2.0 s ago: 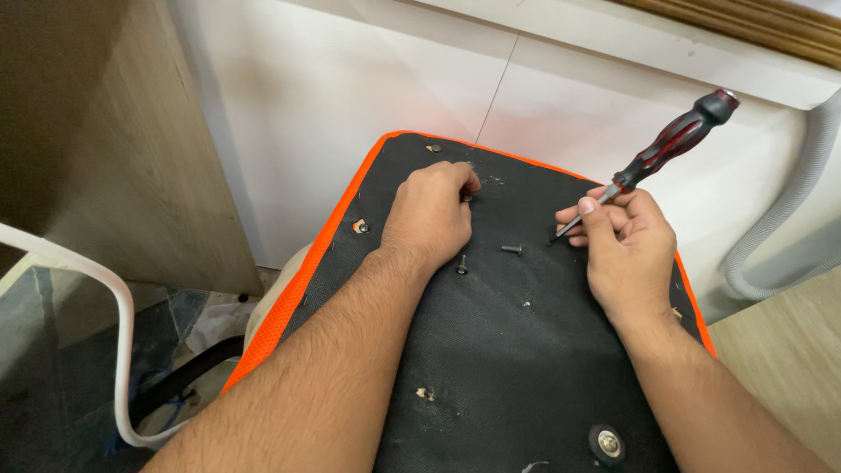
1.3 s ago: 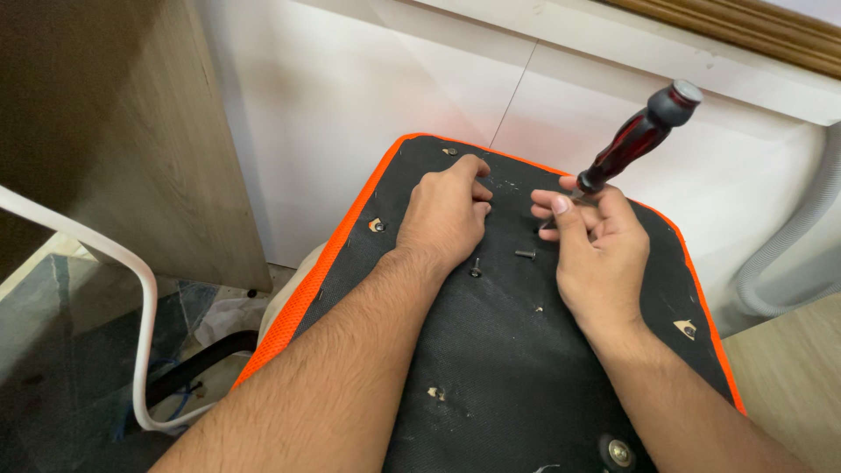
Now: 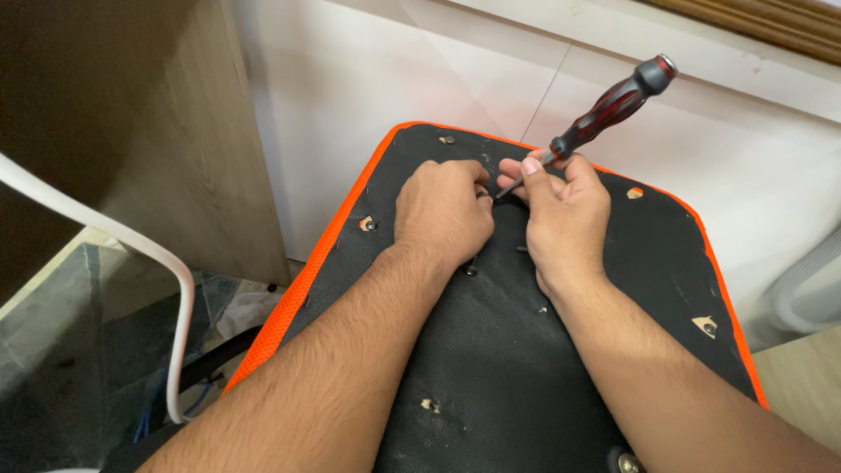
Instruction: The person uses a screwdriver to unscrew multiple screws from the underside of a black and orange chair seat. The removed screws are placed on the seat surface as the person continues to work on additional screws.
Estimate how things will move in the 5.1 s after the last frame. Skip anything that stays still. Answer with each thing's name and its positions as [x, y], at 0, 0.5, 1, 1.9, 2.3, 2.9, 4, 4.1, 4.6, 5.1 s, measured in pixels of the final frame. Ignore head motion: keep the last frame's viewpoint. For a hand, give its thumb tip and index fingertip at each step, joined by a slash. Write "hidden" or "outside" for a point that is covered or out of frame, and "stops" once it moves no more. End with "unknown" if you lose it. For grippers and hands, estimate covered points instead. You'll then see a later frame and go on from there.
black and red screwdriver: [594, 122] [588, 130] [587, 112] [580, 106] [570, 108] [572, 106] [560, 108] [552, 103] [554, 96] [566, 104]
right hand: [530, 161]/[530, 159] [528, 170]/[528, 167] [524, 151]/[524, 146] [519, 155]/[519, 152] [514, 159]/[516, 156] [509, 153]/[503, 150] [495, 156]/[504, 172] [499, 157]/[494, 160] [506, 153]/[505, 167] [502, 154]/[511, 171]

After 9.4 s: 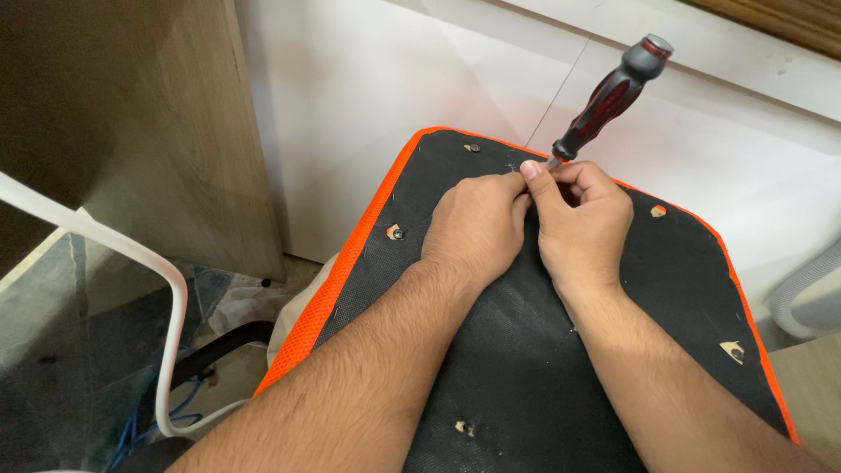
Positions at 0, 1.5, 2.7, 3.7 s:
black and red screwdriver: [598, 112] [588, 117] [585, 127] [596, 129]
right hand: [532, 166]/[536, 181] [529, 167]/[527, 186] [528, 169]/[528, 188] [552, 160]/[565, 159]

